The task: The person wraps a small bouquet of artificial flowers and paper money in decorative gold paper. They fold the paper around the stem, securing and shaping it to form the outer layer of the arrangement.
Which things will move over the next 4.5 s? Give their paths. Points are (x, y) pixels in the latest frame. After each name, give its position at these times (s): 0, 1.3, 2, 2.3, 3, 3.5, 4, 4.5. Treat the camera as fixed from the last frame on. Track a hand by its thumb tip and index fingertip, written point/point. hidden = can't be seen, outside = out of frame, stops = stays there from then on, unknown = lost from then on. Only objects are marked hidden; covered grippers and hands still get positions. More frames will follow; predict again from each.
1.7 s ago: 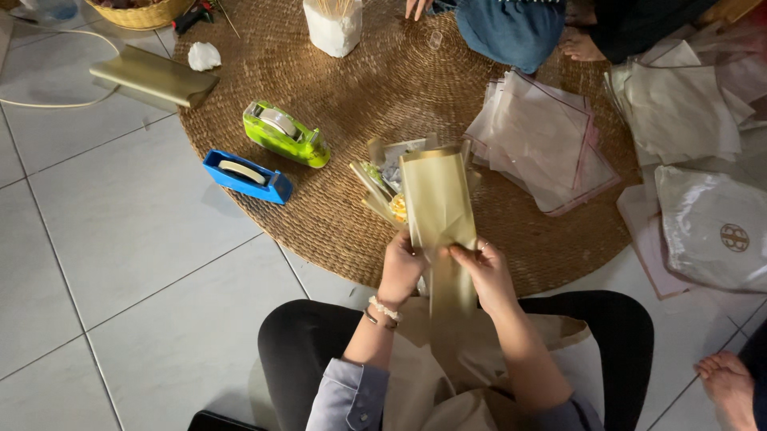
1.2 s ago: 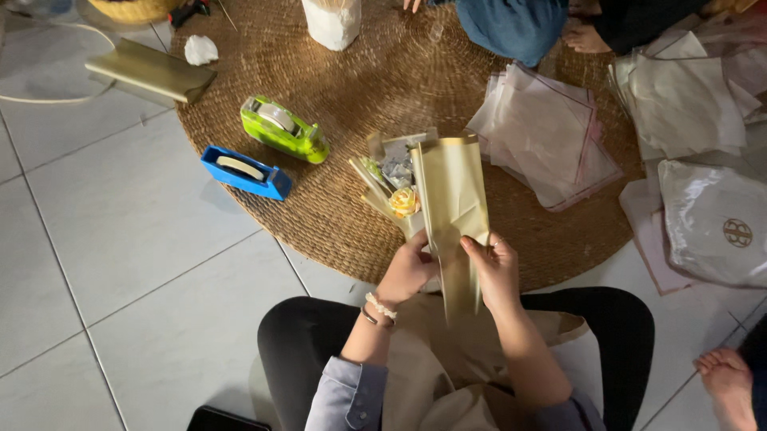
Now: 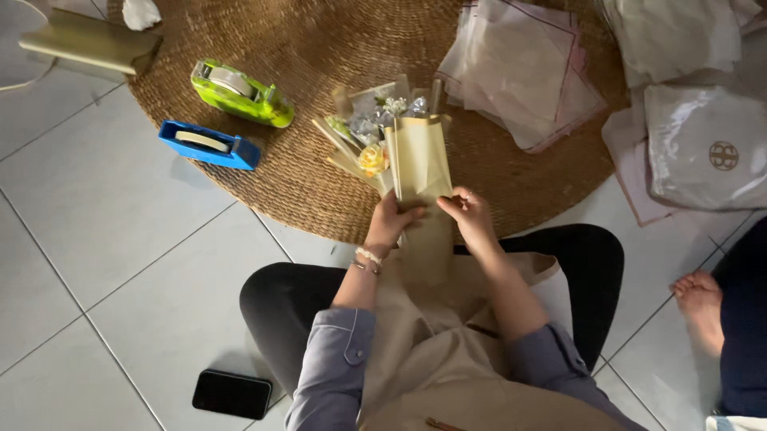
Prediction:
folded gold wrapping paper sheet: (424, 198) (416, 212) (414, 216) (409, 208) (407, 207) (414, 203) (428, 214) (430, 217)
left hand: (428, 217)/(416, 194) (402, 201)/(394, 201) (403, 201)/(395, 196) (393, 198)/(385, 193) (393, 191)/(386, 191) (404, 198)/(400, 202) (419, 209)/(409, 207) (410, 211)/(399, 210)
right hand: (438, 207)/(448, 204) (423, 192)/(427, 190) (426, 197)/(430, 191) (413, 187)/(421, 180) (416, 188)/(421, 180) (407, 228)/(432, 198) (451, 231)/(458, 221) (454, 232)/(476, 215)

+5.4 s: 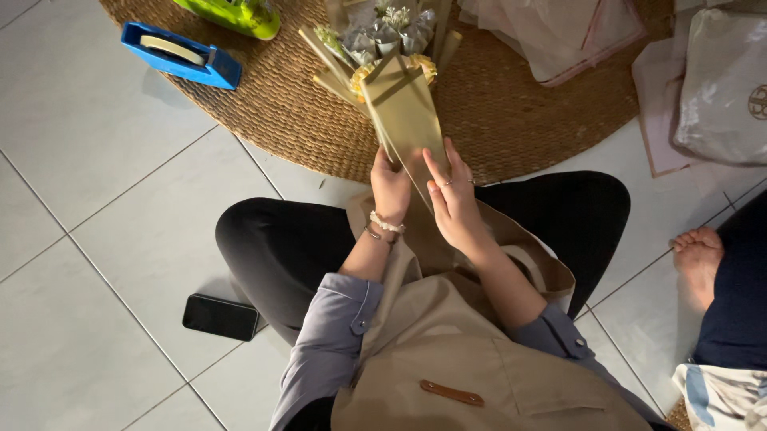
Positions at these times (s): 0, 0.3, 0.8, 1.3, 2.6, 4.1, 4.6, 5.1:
folded gold wrapping paper sheet: (415, 138) (427, 151) (431, 150) (421, 148) (376, 126) (397, 128) stops
left hand: (419, 156)/(403, 146) (425, 164)/(412, 154) (429, 164)/(422, 156) (411, 156)/(406, 151) (366, 136)/(360, 131) (389, 125)/(377, 126) (389, 123)/(377, 125) (384, 115)/(372, 112)
right hand: (433, 188)/(426, 159) (429, 183)/(469, 139) (431, 172)/(451, 163) (425, 183)/(443, 170) (419, 215)/(422, 204) (410, 123)/(420, 104) (406, 121)/(409, 110) (409, 111)/(407, 103)

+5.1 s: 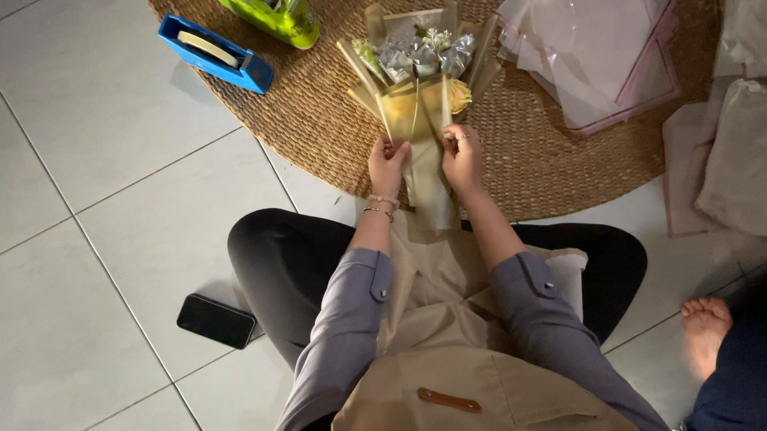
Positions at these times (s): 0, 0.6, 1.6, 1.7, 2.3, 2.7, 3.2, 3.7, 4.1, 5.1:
folded gold wrapping paper sheet: (424, 150) (428, 162) (432, 164) (433, 165) (435, 165) (435, 166) (436, 163) (431, 168) stops
flower and money bouquet: (423, 69) (423, 69) (423, 69) (423, 69) (423, 69) (423, 69) (423, 69) (431, 69) (447, 62) (441, 55)
left hand: (415, 140)/(403, 135) (414, 158)/(423, 143) (435, 151)/(420, 135) (438, 153)/(423, 137) (429, 146)/(414, 124) (427, 142)/(413, 120) (426, 139)/(405, 136) (425, 143)/(406, 121) (423, 131)/(393, 99) (427, 129)/(394, 99)
right hand: (441, 140)/(441, 132) (442, 154)/(429, 137) (453, 148)/(437, 127) (454, 145)/(439, 126) (448, 140)/(446, 123) (449, 138)/(448, 123) (447, 132)/(451, 123) (444, 130)/(446, 122) (457, 109)/(458, 99) (449, 130)/(468, 99)

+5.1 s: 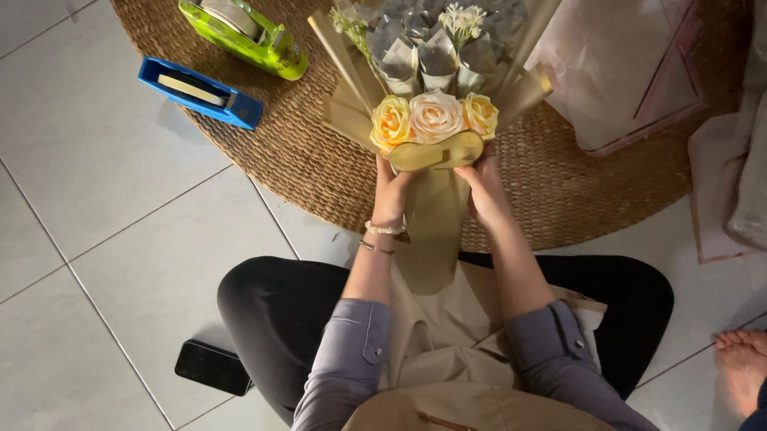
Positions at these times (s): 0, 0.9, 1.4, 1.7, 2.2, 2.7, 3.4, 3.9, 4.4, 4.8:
folded gold wrapping paper sheet: (434, 210) (436, 214) (435, 214) (434, 213) (447, 239) (448, 275) (437, 267) (438, 261) (433, 244) (431, 222)
flower and money bouquet: (436, 101) (439, 105) (439, 108) (433, 104) (460, 115) (470, 156) (445, 138) (443, 135) (424, 117) (422, 122)
left hand: (426, 170)/(391, 136) (437, 173)/(399, 132) (441, 177)/(404, 136) (435, 174)/(399, 141) (444, 201)/(409, 149) (444, 232)/(412, 178) (431, 217)/(397, 168) (431, 215)/(397, 169) (423, 185)/(390, 171) (426, 181)/(394, 174)
right hand: (451, 171)/(470, 134) (444, 182)/(467, 140) (436, 183)/(468, 139) (431, 182)/(464, 141) (435, 203)/(494, 161) (436, 250)/(504, 199) (437, 228)/(486, 183) (438, 225)/(481, 181) (419, 200)/(463, 164) (418, 184)/(452, 167)

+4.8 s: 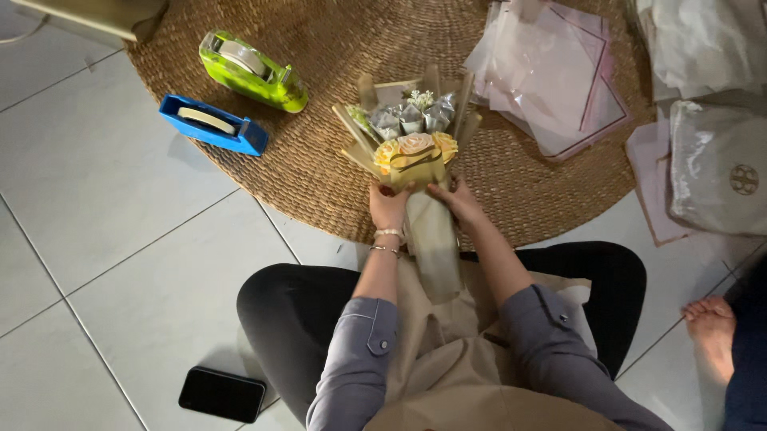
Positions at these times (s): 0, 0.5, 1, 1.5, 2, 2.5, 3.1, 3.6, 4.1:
folded gold wrapping paper sheet: (428, 224) (430, 217) (432, 224) (438, 228) (440, 236) (441, 233) (405, 192) (441, 227) (457, 243)
flower and money bouquet: (413, 136) (415, 122) (444, 104) (452, 97) (441, 111) (446, 104) (344, 90) (419, 99) (472, 111)
left hand: (420, 187)/(390, 186) (421, 173)/(388, 175) (407, 174)/(394, 178) (405, 182)/(394, 185) (422, 182)/(420, 168) (436, 191)/(408, 159) (374, 163)/(353, 155) (428, 179)/(400, 153) (448, 193)/(430, 167)
right hand: (416, 187)/(440, 176) (422, 182)/(451, 155) (440, 182)/(466, 154) (447, 179)/(478, 146) (436, 194)/(486, 142) (433, 182)/(480, 145) (455, 248)/(461, 242) (474, 198)/(502, 153) (456, 197)/(484, 173)

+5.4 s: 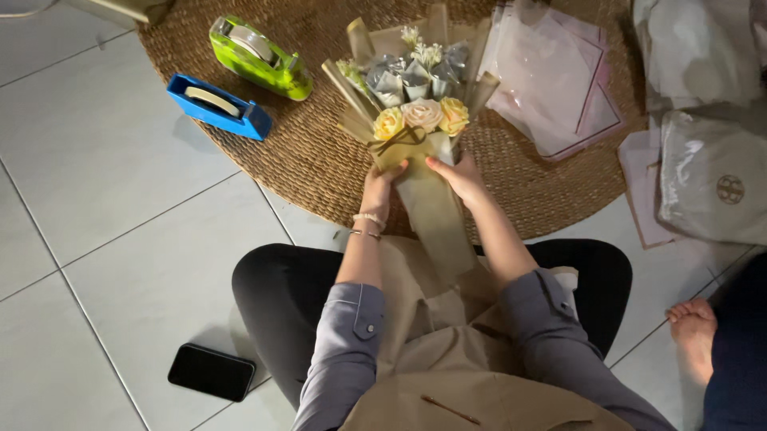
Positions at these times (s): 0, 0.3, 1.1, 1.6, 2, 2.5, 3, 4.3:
folded gold wrapping paper sheet: (429, 204) (431, 201) (439, 209) (423, 214) (428, 210) (419, 232) (422, 233) (429, 223)
flower and money bouquet: (419, 104) (424, 102) (451, 95) (446, 101) (466, 96) (449, 117) (456, 116) (490, 106)
left hand: (419, 164)/(407, 154) (415, 162)/(395, 161) (403, 169)/(399, 145) (396, 164)/(380, 172) (419, 175)/(398, 156) (433, 173)/(414, 150) (437, 183)/(421, 160) (413, 173)/(409, 160)
right hand: (413, 164)/(454, 157) (414, 154)/(450, 150) (433, 162)/(457, 154) (421, 167)/(451, 157) (431, 160)/(460, 159) (426, 177)/(464, 166) (438, 178)/(471, 167) (455, 168)/(475, 168)

